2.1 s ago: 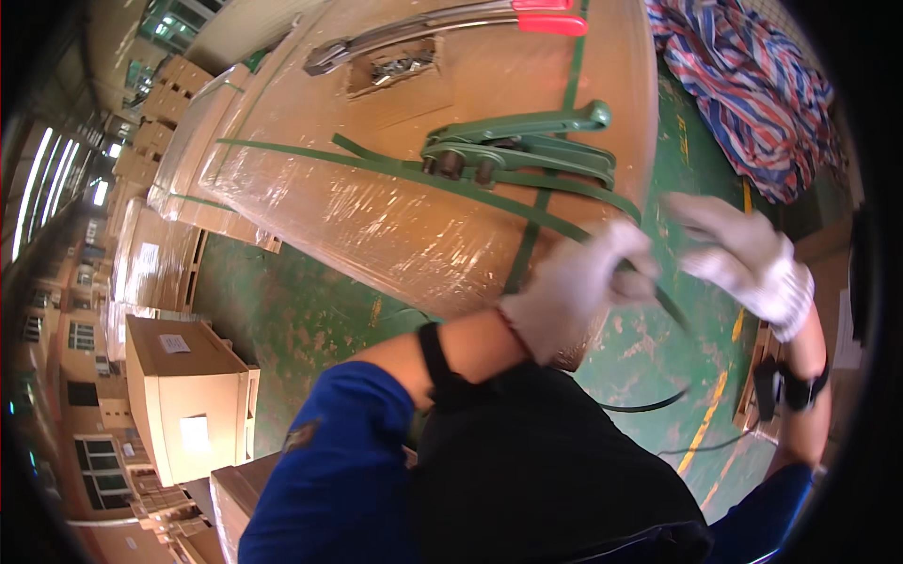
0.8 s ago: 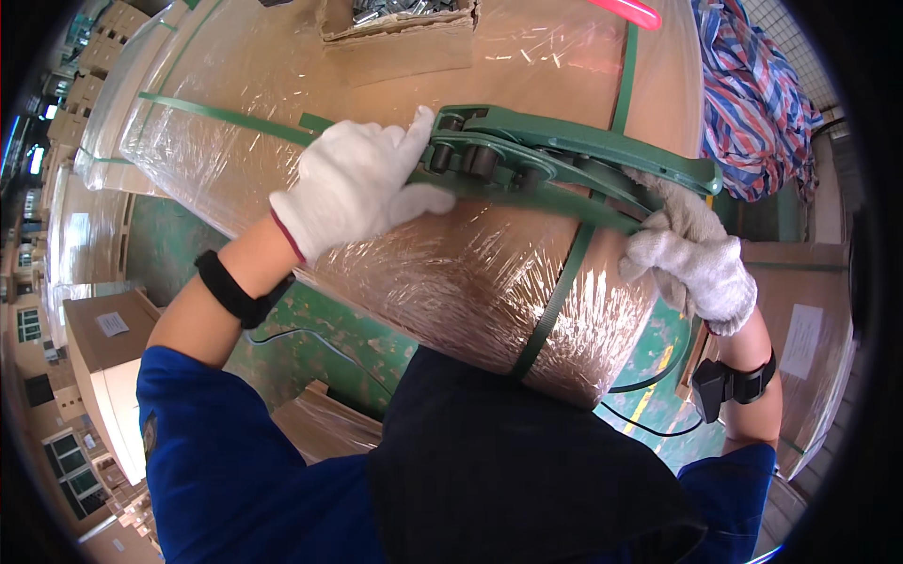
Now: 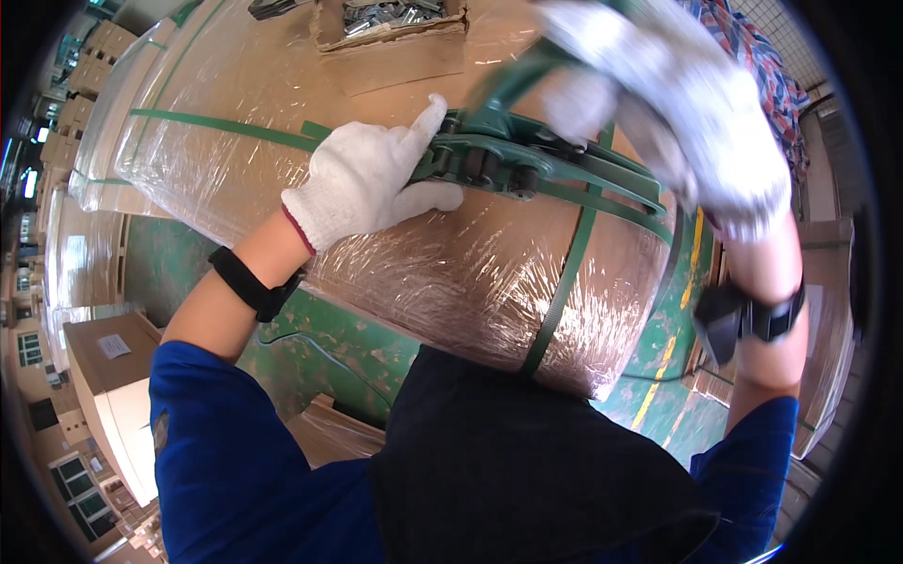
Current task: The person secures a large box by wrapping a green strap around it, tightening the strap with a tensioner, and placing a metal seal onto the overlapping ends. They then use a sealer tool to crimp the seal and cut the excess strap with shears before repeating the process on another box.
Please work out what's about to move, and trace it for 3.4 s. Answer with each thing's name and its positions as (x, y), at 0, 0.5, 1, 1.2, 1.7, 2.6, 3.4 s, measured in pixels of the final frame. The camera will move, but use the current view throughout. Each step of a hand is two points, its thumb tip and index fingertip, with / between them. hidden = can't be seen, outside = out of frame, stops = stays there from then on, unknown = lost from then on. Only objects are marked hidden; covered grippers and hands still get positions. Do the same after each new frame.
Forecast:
green plastic strap: (564, 193) (573, 195) (520, 194) (516, 192) (546, 172) (552, 205) (610, 224)
green strap tensioner: (515, 148) (510, 153) (514, 148) (510, 148) (510, 148) (478, 167) (577, 208)
left hand: (445, 205)/(431, 110) (450, 207)/(435, 107) (433, 200)/(432, 102) (442, 200)/(439, 103) (447, 188)/(439, 110) (419, 206)/(408, 120) (624, 304)/(621, 258)
right hand: (593, 43)/(566, 20) (498, 1)/(495, 6) (621, 206)/(616, 147) (626, 194)/(619, 127) (627, 172)/(619, 136) (642, 243)/(645, 216) (664, 277)/(644, 245)

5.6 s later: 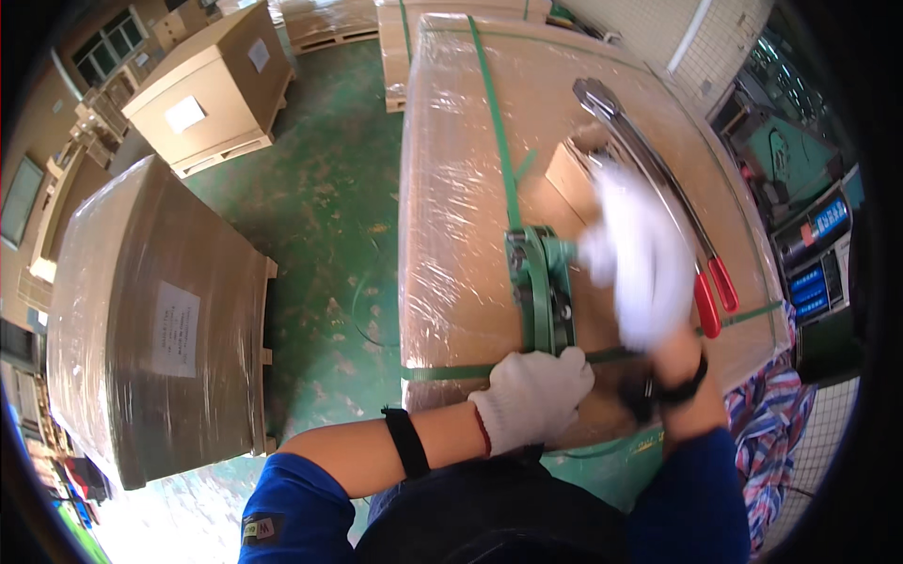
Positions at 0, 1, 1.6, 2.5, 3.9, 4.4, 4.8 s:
green plastic strap: (511, 190) (511, 190) (514, 168) (527, 196) (521, 220) (518, 204) (516, 198)
green strap tensioner: (543, 279) (530, 292) (585, 282) (573, 312) (539, 304) stops
left hand: (567, 406)/(572, 379) (542, 429)/(577, 390) (266, 386)/(280, 370) (509, 183)/(536, 180) (506, 214)/(516, 212) (502, 199)/(510, 194) (500, 186)/(506, 179)
right hand: (602, 223)/(582, 189) (583, 335)/(565, 303) (522, 238)/(545, 232) (531, 234)/(536, 223) (654, 315)/(671, 330) (626, 233)/(638, 235) (613, 229)/(626, 238)

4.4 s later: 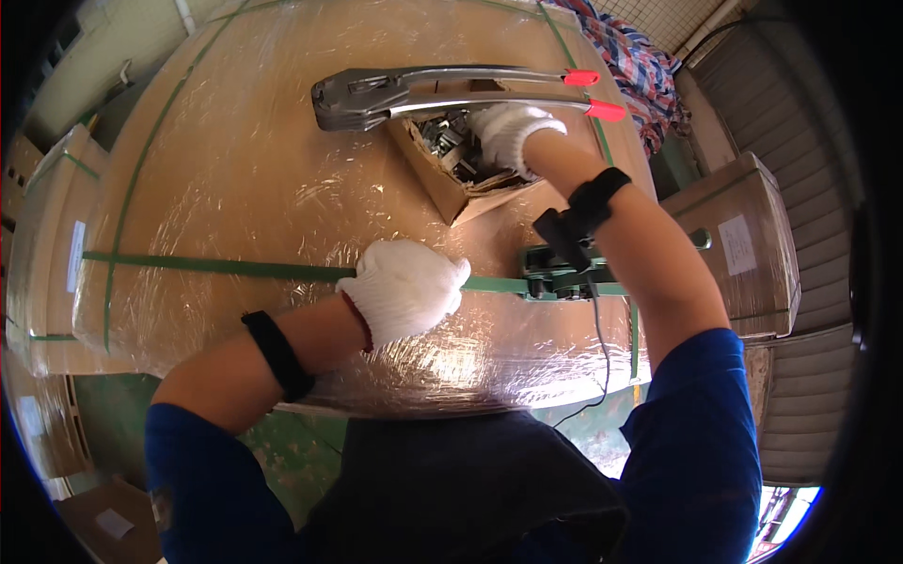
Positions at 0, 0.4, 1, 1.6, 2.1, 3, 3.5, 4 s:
green plastic strap: (487, 283) (470, 282) (468, 281) (468, 280) (446, 277) (459, 285) (432, 276) (481, 283)
small metal seal: hidden hidden hidden (464, 212) (447, 247) (435, 269) (447, 277) (456, 283)
left hand: (448, 298)/(432, 285) (427, 298)/(409, 287) (425, 292)/(409, 280) (431, 290)/(416, 276) (417, 286)/(406, 275) (423, 288)/(413, 277) (417, 287)/(407, 274) (450, 287)/(406, 285)
right hand: (493, 152)/(485, 135) (488, 165)/(484, 150) (467, 163)/(447, 123) (469, 223)/(449, 195) (476, 265)/(461, 251) (447, 265)/(443, 270) (477, 281)/(465, 275) (486, 147)/(476, 133)

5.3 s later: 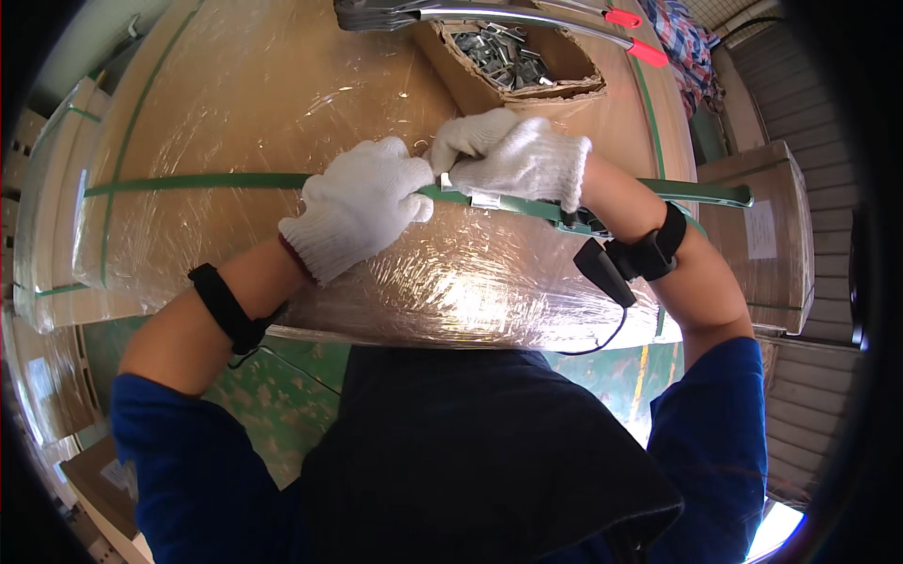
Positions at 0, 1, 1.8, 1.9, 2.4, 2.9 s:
green plastic strap: (451, 195) (415, 185) (494, 200) (486, 200) (403, 184) (403, 184)
red-handled sealer tool: (480, 11) (480, 11) (472, 7) (475, 7) (497, 11) (735, 393)
left hand: (422, 202)/(414, 193) (414, 205)/(411, 162) (449, 213)/(465, 183) (441, 205)/(461, 189) (355, 214)/(370, 145) (382, 150)/(385, 16)
right hand: (456, 174)/(443, 172) (468, 179)/(460, 159) outside outside outside unknown

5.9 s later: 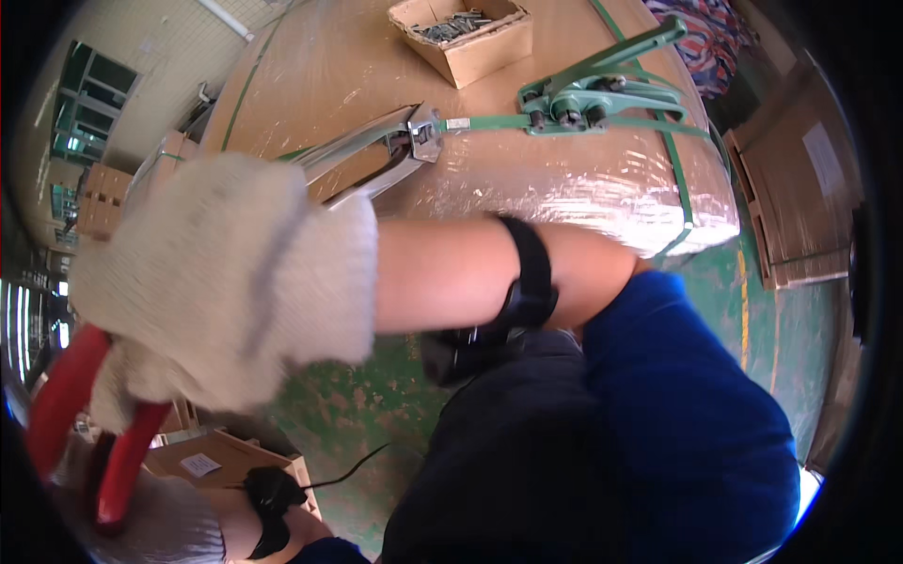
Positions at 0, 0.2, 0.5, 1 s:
red-handled sealer tool: (317, 176) (370, 185) (400, 149) (450, 129)
right hand: (155, 361)/(178, 313) (129, 110)/(148, 121) outside outside

